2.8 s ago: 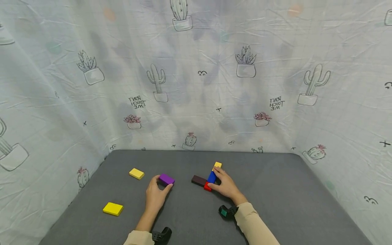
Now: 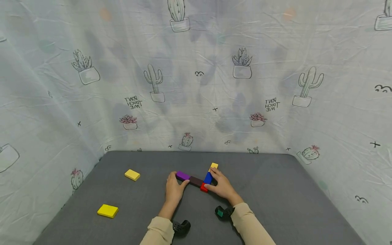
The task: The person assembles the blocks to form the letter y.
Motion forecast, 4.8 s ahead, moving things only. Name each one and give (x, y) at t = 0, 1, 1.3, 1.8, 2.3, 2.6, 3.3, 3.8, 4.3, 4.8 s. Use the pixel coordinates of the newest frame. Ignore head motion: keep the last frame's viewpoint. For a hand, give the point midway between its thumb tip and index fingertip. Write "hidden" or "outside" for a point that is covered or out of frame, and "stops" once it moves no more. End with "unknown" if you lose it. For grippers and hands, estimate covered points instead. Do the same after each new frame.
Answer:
left hand: (180, 178) (178, 176) (174, 177) (163, 178) (146, 183) (130, 184) (97, 201) (102, 207) (105, 210) (102, 208)

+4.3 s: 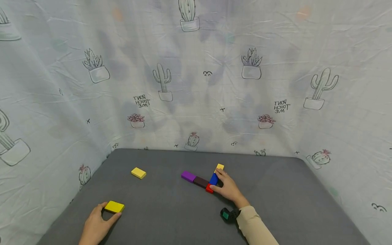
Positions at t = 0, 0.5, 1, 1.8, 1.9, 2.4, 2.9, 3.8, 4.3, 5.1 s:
bright yellow block: (115, 207) (112, 206) (118, 199) (153, 174) (158, 174) (182, 185) (199, 200) (198, 196) (203, 194) (204, 194)
left hand: (110, 210) (108, 208) (114, 200) (150, 176) (154, 176) (179, 187) (197, 200) (198, 198) (202, 197) (203, 197)

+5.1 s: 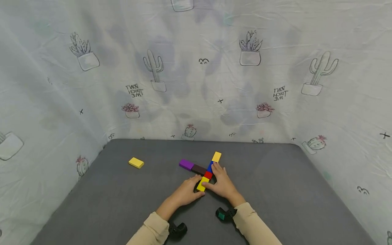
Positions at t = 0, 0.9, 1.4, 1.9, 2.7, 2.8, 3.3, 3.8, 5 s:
pale yellow block: (136, 163) (136, 163) (136, 163) (136, 161) (136, 163) (136, 164) (134, 164) (138, 167) (188, 202)
left hand: (202, 186) (166, 170) (130, 166) (128, 165) (130, 165) (130, 165) (129, 166) (133, 168) (186, 202)

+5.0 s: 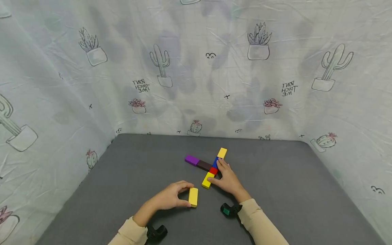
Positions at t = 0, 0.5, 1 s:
pale yellow block: (193, 197) (199, 195) (201, 193)
left hand: (191, 197) (198, 195) (199, 193)

